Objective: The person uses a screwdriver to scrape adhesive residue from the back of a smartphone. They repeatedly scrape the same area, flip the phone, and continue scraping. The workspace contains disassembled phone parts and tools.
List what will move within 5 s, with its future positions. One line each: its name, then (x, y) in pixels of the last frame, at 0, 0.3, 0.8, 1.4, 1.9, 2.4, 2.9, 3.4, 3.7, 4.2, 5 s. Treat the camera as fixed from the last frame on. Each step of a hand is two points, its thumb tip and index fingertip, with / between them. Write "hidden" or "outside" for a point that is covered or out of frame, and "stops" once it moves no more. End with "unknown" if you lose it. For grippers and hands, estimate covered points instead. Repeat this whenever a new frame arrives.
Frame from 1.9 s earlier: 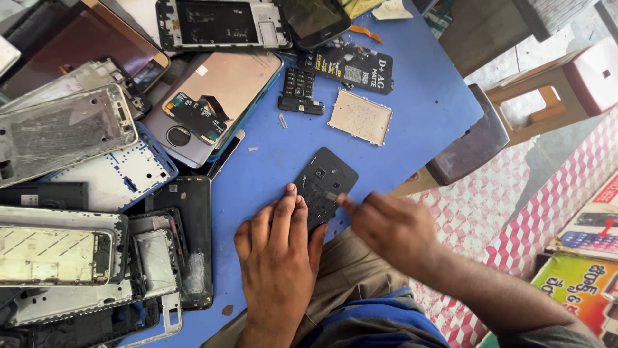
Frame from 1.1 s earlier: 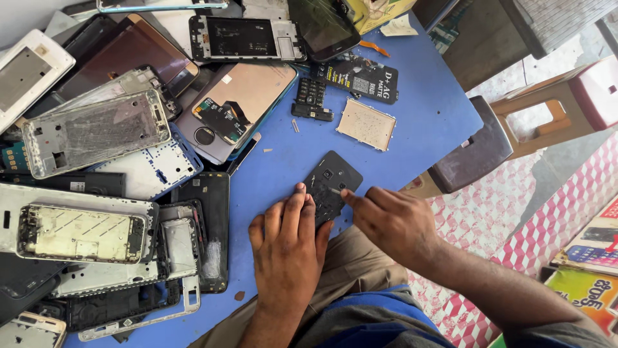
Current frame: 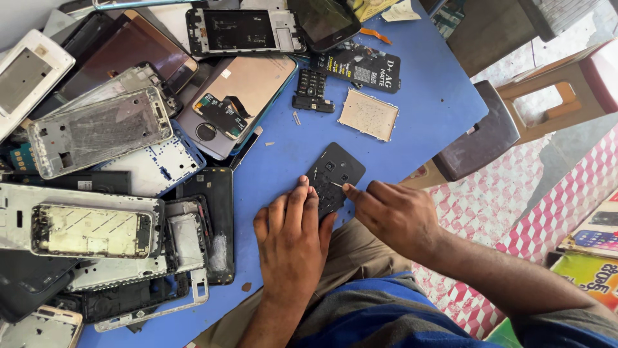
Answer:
black phone back cover: (328, 186) (328, 186) (327, 186) (327, 186) (327, 186) (329, 186) (330, 189) (329, 191) (332, 197) stops
small black and white screwdriver: (338, 185) (336, 193) (336, 181) (335, 185) (336, 185) (343, 184) (341, 177) (349, 184) (350, 184) (352, 198) (348, 200)
left hand: (334, 217)/(309, 189) (332, 216)/(309, 189) (331, 217)/(309, 191) (332, 217)/(309, 191) (334, 218)/(310, 191) (335, 219)/(311, 191) (333, 226)/(314, 192) (337, 226)/(318, 195) (340, 228)/(322, 198) stops
right hand: (354, 211)/(348, 191) (354, 213)/(346, 192) (350, 208)/(343, 188) (348, 210)/(342, 191) (353, 210)/(345, 190) (359, 192)/(349, 182) (368, 184)/(352, 177) (370, 189)/(362, 186) (368, 189)/(361, 184) (372, 201)/(362, 194) (371, 205)/(357, 194)

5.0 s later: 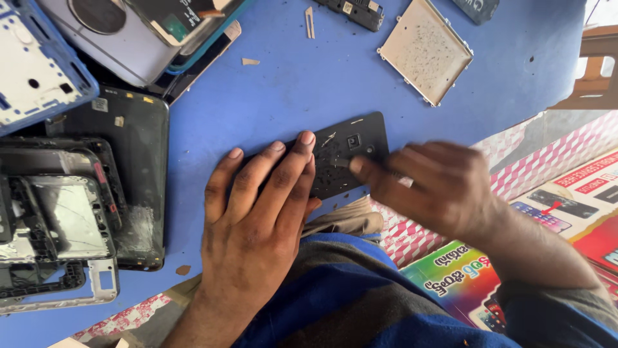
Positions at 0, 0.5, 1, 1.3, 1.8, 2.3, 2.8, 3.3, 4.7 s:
black phone back cover: (321, 162) (322, 162) (323, 159) (324, 158) (322, 155) (321, 157) (299, 133) (242, 103) (238, 114)
small black and white screwdriver: (343, 163) (341, 164) (339, 160) (348, 154) (345, 152) (344, 149) (335, 133) (341, 82) (340, 139)
left hand: (321, 199)/(307, 162) (324, 202)/(310, 157) (325, 199)/(310, 152) (324, 199)/(311, 151) (322, 196)/(309, 148) (318, 193)/(309, 146) (297, 173)/(276, 129) (210, 123)/(205, 121) (228, 141)/(212, 123)
right hand: (368, 178)/(357, 162) (361, 182)/(357, 164) (356, 180)/(354, 161) (360, 180)/(362, 167) (355, 182)/(351, 165) (362, 178)/(357, 155) (350, 161)/(348, 140) (354, 117)/(333, 101) (317, 137)/(305, 124)

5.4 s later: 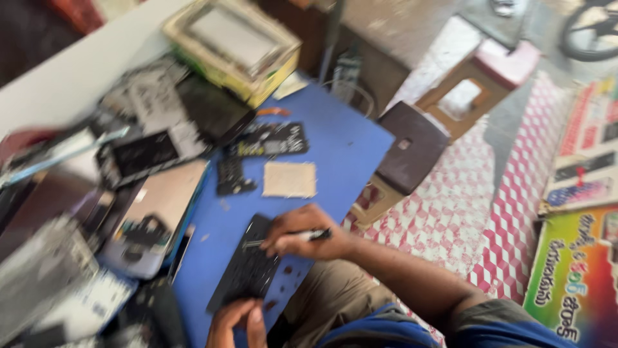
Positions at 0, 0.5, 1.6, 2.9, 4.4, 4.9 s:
black phone back cover: (246, 271) (263, 258) (270, 258) stops
small black and white screwdriver: (295, 238) (317, 250) (323, 262) (321, 244) (326, 245) (326, 245)
left hand: (258, 302)/(250, 299) (285, 285)/(237, 266) (288, 290)/(255, 268) stops
right hand: (280, 243)/(276, 246) (302, 258)/(292, 248) (304, 259)/(300, 259) (300, 254)/(302, 252) (306, 254)/(312, 254) (304, 246)/(314, 248)

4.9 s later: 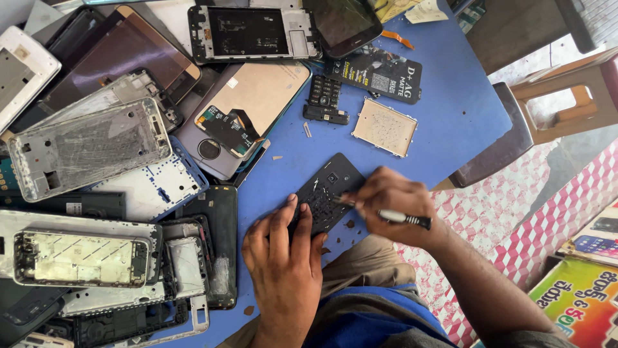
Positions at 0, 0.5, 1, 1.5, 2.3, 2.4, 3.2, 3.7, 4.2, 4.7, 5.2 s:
small black and white screwdriver: (385, 214) (377, 211) (373, 221) (377, 215) (379, 219) (384, 208) (384, 223) (384, 203) (384, 193) (379, 207) (376, 203)
left hand: (323, 238)/(305, 207) (325, 238)/(304, 209) (324, 238)/(303, 207) (324, 240)/(304, 207) (324, 239)/(304, 207) (325, 241)/(304, 208) (326, 237)/(305, 206) (326, 236)/(305, 203) (327, 232)/(296, 190) (325, 229)/(291, 187) (322, 226)/(289, 187)
right hand: (359, 204)/(371, 211) (352, 210)/(358, 217) (349, 211)/(353, 215) (353, 205)/(358, 206) (358, 209)/(364, 213) (361, 204)/(367, 208) (361, 210)/(369, 216) (363, 199)/(366, 199) (356, 195)/(364, 198) (356, 207)/(359, 206) (354, 200)/(356, 200)

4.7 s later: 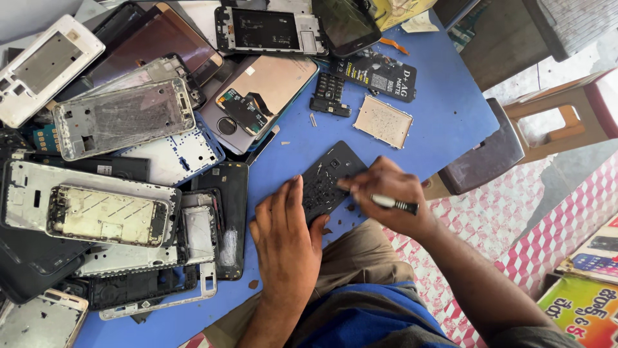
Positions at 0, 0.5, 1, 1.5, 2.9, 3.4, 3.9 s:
small black and white screwdriver: (378, 199) (375, 195) (382, 198) (380, 203) (371, 235) (374, 252) (376, 260)
left hand: (326, 221)/(295, 177) (323, 218)/(293, 177) (322, 219)/(294, 179) (321, 219)/(293, 179) (322, 247)/(279, 203) (322, 246)/(284, 206) (324, 246)/(292, 210)
right hand: (355, 199)/(359, 198) (354, 193)/(356, 192) (359, 191)/(369, 193) (359, 192)/(368, 197) (347, 223)/(348, 230) (350, 234)/(360, 246) (359, 228)/(362, 242)

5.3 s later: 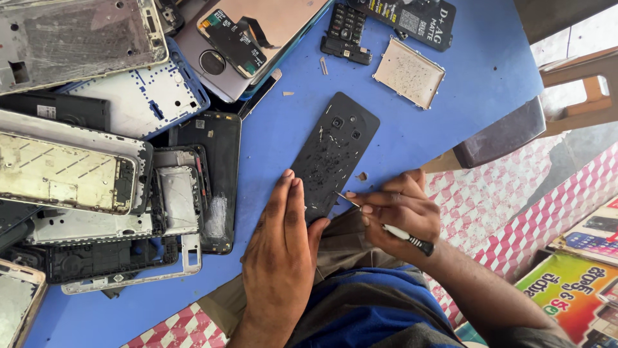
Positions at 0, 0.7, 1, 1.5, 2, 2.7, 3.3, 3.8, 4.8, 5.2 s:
black phone back cover: (331, 158) (332, 158) (333, 157) (334, 158) (333, 158) (333, 159) (330, 157) (324, 162) (439, 197) (409, 169)
small black and white screwdriver: (388, 227) (384, 248) (383, 236) (377, 250) (385, 240) (378, 248) (381, 231) (437, 203) (482, 190) (470, 161)
left hand: (328, 221)/(295, 180) (328, 221)/(295, 180) (328, 223)/(296, 182) (327, 224)/(294, 183) (328, 224)/(294, 182) (327, 224)/(295, 181) (327, 222)/(289, 181) (315, 225)/(302, 196) (406, 218)/(418, 214) (373, 186)/(369, 180)
right hand: (362, 208)/(363, 223) (363, 213)/(375, 233) (361, 211)/(376, 233) (357, 218)/(373, 236) (362, 214)/(374, 234) (355, 222)/(366, 233) (358, 209)/(369, 223) (454, 220)/(428, 188) (465, 184)/(467, 172) (444, 160)/(449, 158)

